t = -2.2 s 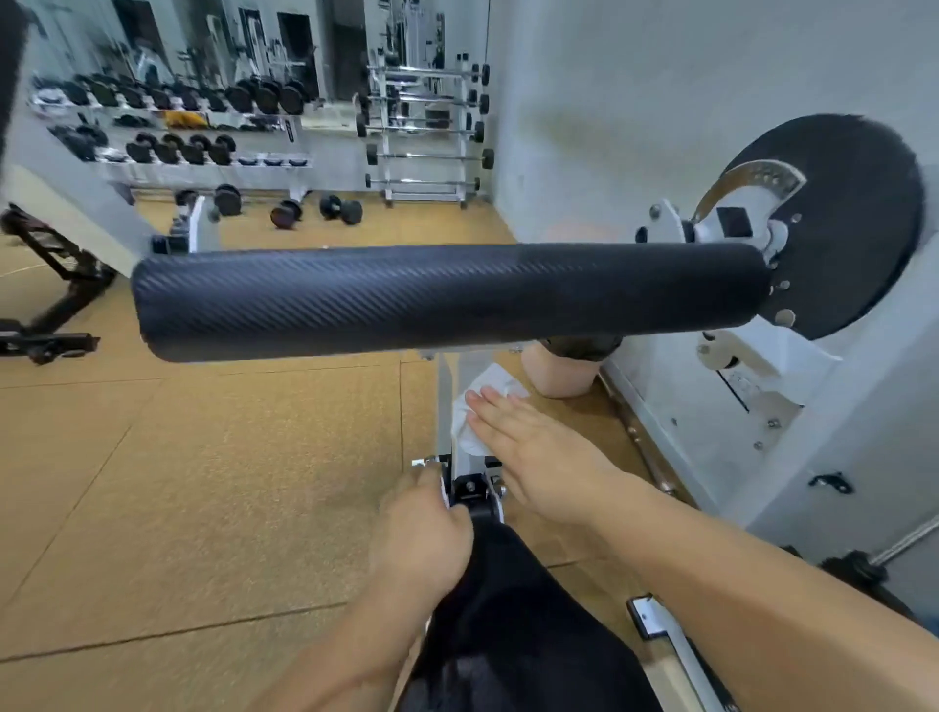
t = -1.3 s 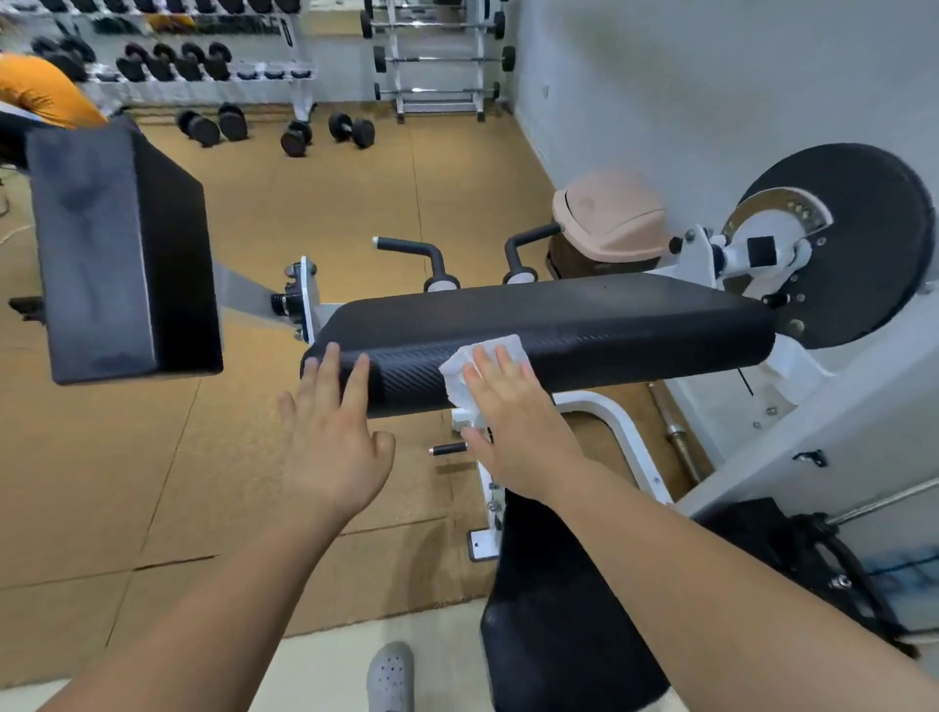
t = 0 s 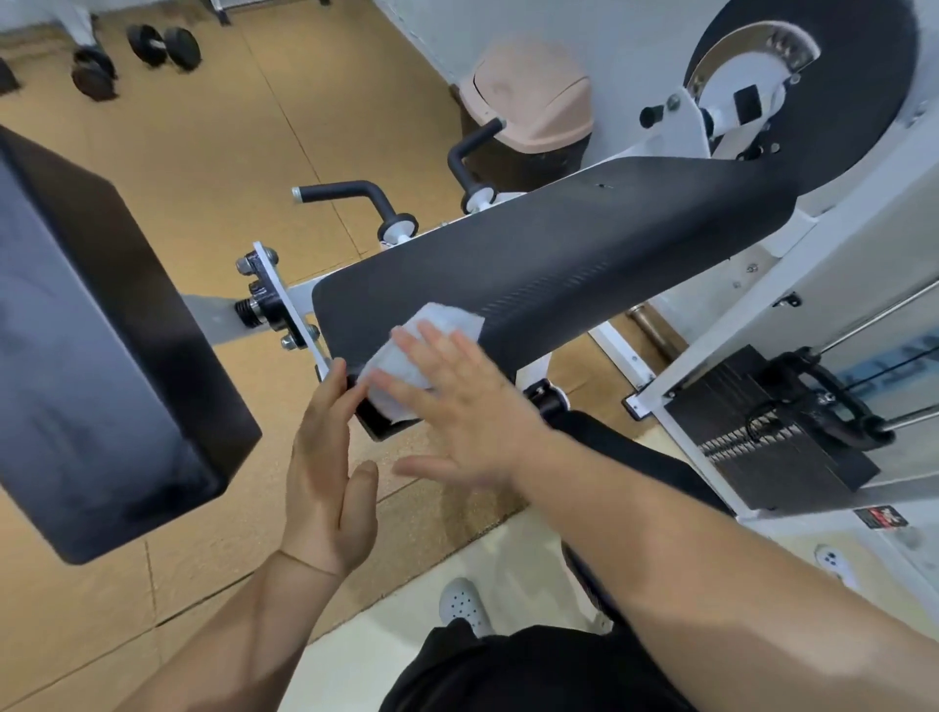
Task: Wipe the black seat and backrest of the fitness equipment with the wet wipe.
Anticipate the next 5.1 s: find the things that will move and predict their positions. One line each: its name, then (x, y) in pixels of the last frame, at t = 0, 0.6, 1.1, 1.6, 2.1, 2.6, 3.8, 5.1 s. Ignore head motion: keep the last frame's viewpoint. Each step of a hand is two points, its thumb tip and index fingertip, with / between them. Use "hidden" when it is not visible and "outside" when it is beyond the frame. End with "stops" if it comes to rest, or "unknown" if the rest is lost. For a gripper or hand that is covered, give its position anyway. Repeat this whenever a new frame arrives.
white wet wipe: (420, 357) (408, 371) (423, 410) (579, 320) (647, 279) (710, 217) (792, 192) (719, 229)
left hand: (370, 450)/(364, 381) (345, 430)/(347, 373) (359, 400)/(360, 365) (373, 395)/(370, 363) (529, 304)/(520, 272) (589, 262)/(564, 248) (669, 229)/(645, 219) (625, 197)/(622, 204)
right hand: (396, 454)/(382, 361) (383, 468)/(368, 383) (375, 507)/(381, 414) (511, 316)/(583, 305) (591, 268)/(648, 266) (654, 258)/(689, 201) (774, 185)/(793, 191) (660, 250)/(701, 214)

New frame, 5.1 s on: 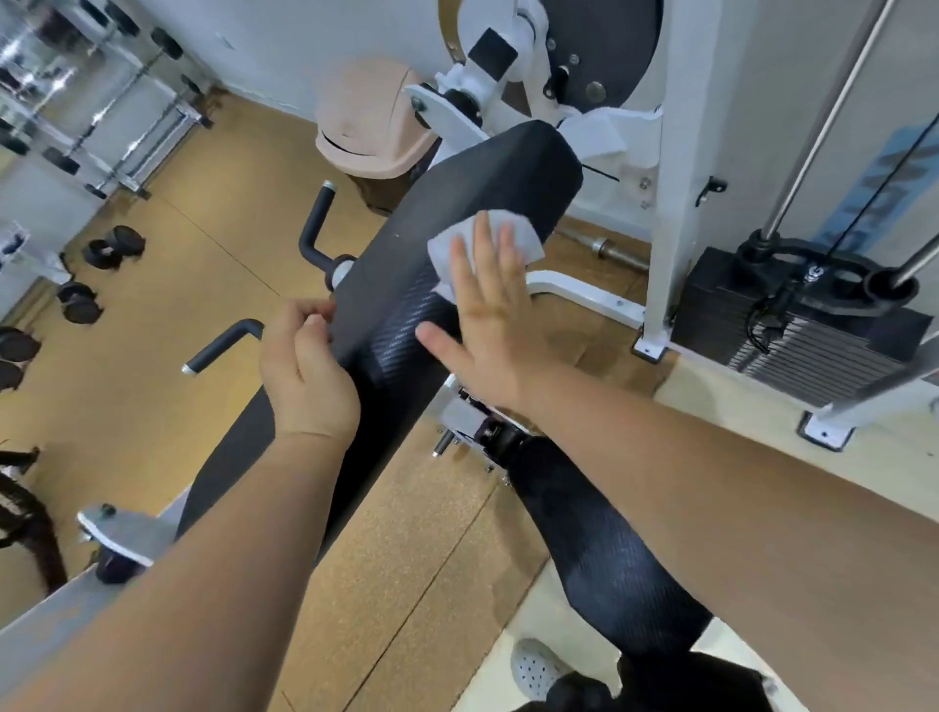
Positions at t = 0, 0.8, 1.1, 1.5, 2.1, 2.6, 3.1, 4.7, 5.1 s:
white wet wipe: (481, 252) (276, 539) (341, 415) (209, 595) outside outside outside hidden outside
left hand: (311, 323)/(339, 310) (184, 612)/(200, 530) (179, 660)/(170, 591) outside/(145, 647) outside outside outside unknown
right hand: (418, 323)/(463, 240) (292, 646)/(245, 556) (318, 513)/(309, 414) (226, 656)/(172, 619) outside outside outside unknown

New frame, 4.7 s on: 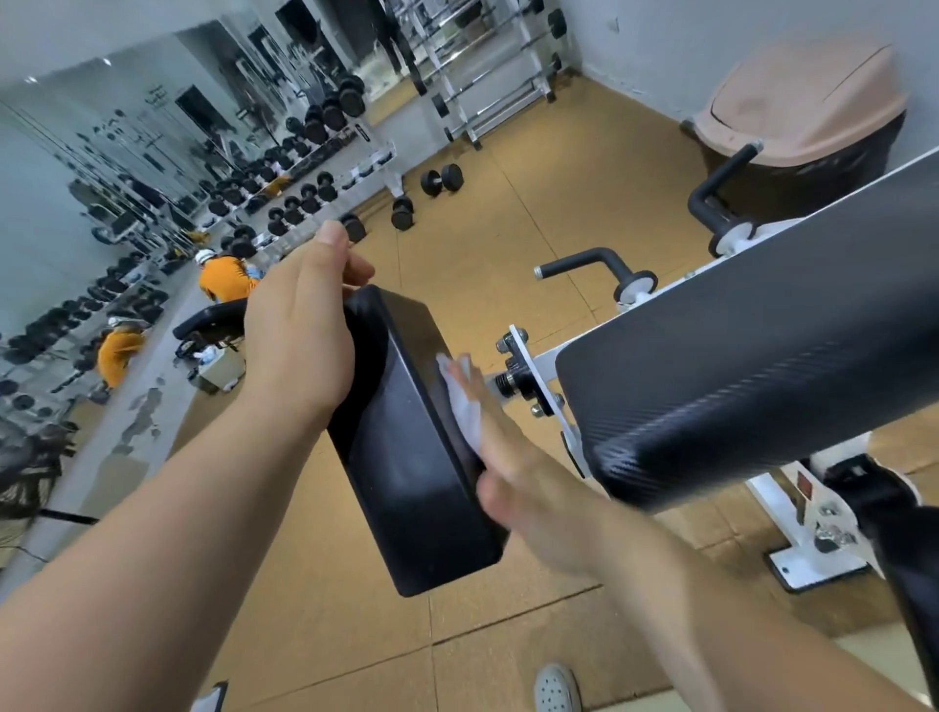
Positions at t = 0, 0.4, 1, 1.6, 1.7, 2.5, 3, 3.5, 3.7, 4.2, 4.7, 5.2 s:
white wet wipe: hidden (478, 461) (394, 447) (412, 456) (370, 409) (349, 377) (411, 414) (463, 634) (471, 679) (450, 607) (434, 635) (412, 642)

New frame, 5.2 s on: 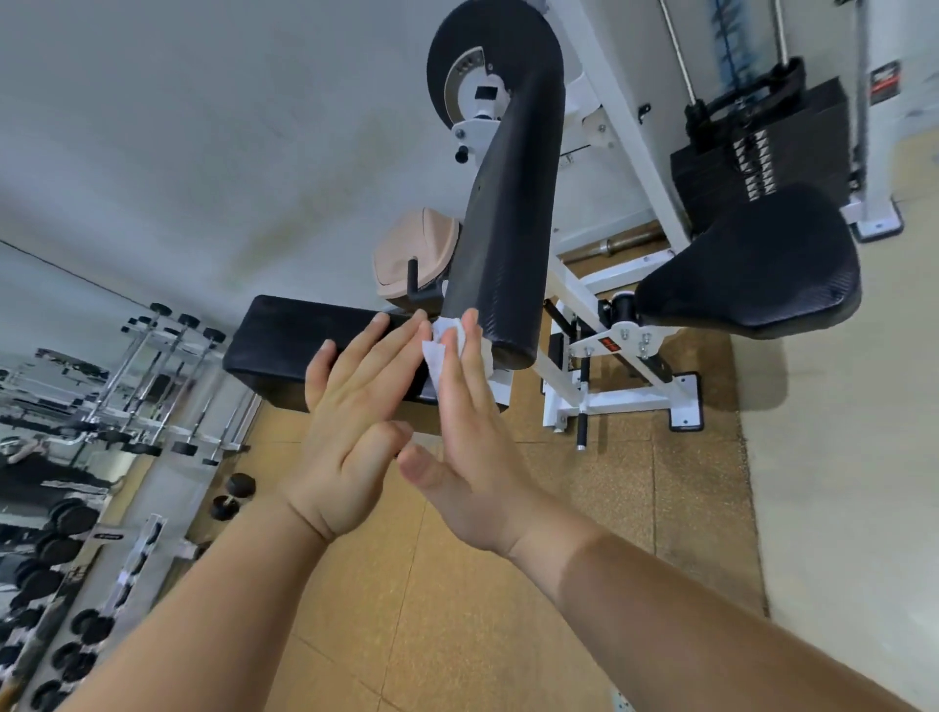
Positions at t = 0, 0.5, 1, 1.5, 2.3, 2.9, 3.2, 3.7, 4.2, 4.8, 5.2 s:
white wet wipe: (456, 355) (305, 358) (182, 338) (200, 334) (235, 353) (255, 335) (248, 320) (244, 319) (272, 344) (354, 401) (397, 404)
left hand: (397, 414)/(431, 324) (239, 414)/(214, 346) (258, 411)/(234, 360) (281, 395)/(267, 364) (284, 384)/(288, 337) (306, 384)/(292, 336) (286, 387)/(266, 328) (270, 372)/(282, 321) (314, 414)/(348, 394) (335, 402)/(367, 395) (353, 383)/(380, 385)
right hand: (394, 434)/(449, 324) (248, 479)/(292, 329) (153, 434)/(223, 321) (203, 421)/(197, 315) (223, 365)/(236, 322) (285, 413)/(283, 329) (263, 370)/(258, 280) (273, 379)/(275, 301) (294, 398)/(271, 328) (338, 445)/(356, 410) (388, 417)/(401, 389)

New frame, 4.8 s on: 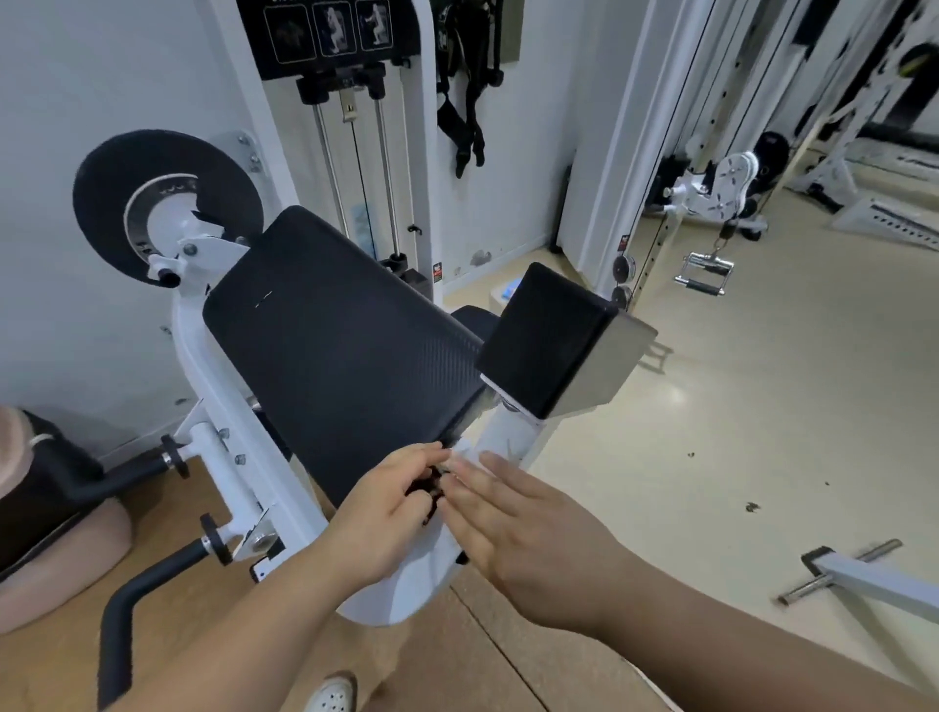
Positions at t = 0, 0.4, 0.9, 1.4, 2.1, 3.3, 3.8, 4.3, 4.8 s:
white wet wipe: (467, 461) (475, 459) (502, 446) (517, 440) (506, 495) (462, 562) (421, 548) (458, 449) (488, 446)
left hand: (422, 494)/(457, 458) (371, 493)/(419, 468) (387, 522)/(431, 470) (392, 534)/(428, 471) (382, 534)/(427, 473) (378, 539)/(422, 474) (358, 520)/(424, 483) (352, 518)/(416, 490) (358, 514)/(414, 490)
right hand: (485, 529)/(455, 486) (442, 505)/(465, 444) (430, 498)/(487, 431) (436, 497)/(494, 425) (400, 518)/(509, 482) (378, 530)/(486, 551) (379, 528)/(470, 548) (420, 479)/(479, 413) (442, 495)/(526, 438)

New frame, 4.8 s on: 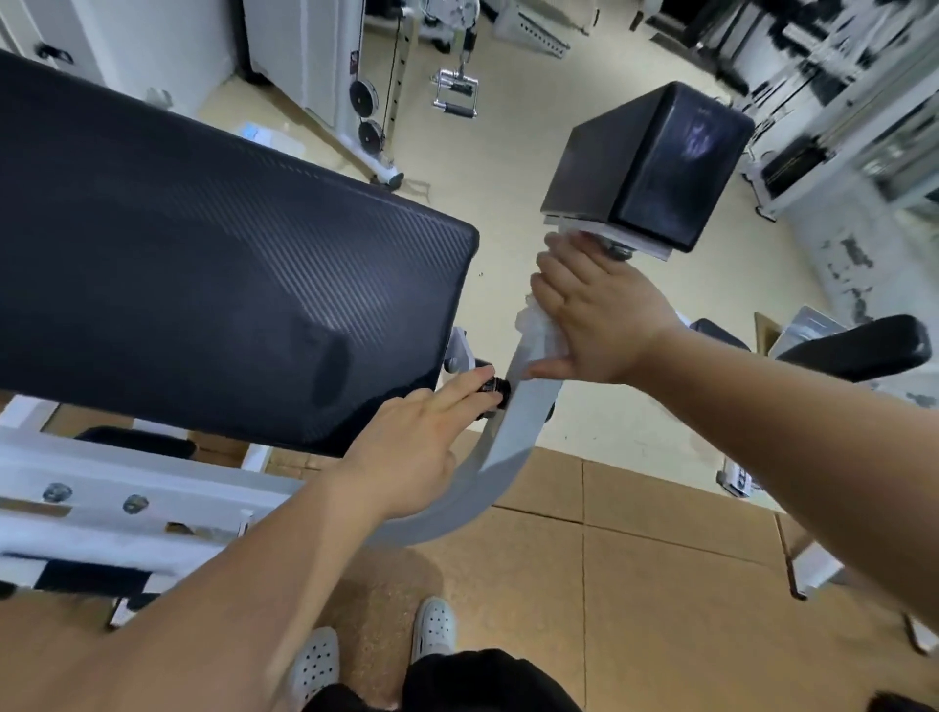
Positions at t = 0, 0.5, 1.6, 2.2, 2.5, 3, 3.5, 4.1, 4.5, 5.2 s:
white wet wipe: (540, 311) (520, 339) (465, 383) (529, 422) (501, 430) (477, 418) (437, 482) (397, 507) (421, 517) (398, 515)
left hand: (440, 443)/(497, 386) (394, 439)/(399, 357) (375, 445)/(382, 365) (405, 523)/(403, 441) (383, 559)/(378, 479) (325, 603)/(308, 509) (243, 584)/(254, 491) (218, 585)/(251, 489) (230, 599)/(250, 488) (224, 592)/(250, 489)
right hand: (528, 375)/(563, 290) (526, 379)/(509, 375) (471, 442)/(454, 411) (500, 503)/(510, 424) (500, 503)/(492, 432) (467, 515)/(456, 440) (367, 588)/(401, 488) (347, 553)/(399, 479) (346, 566)/(414, 508) (368, 566)/(407, 491)

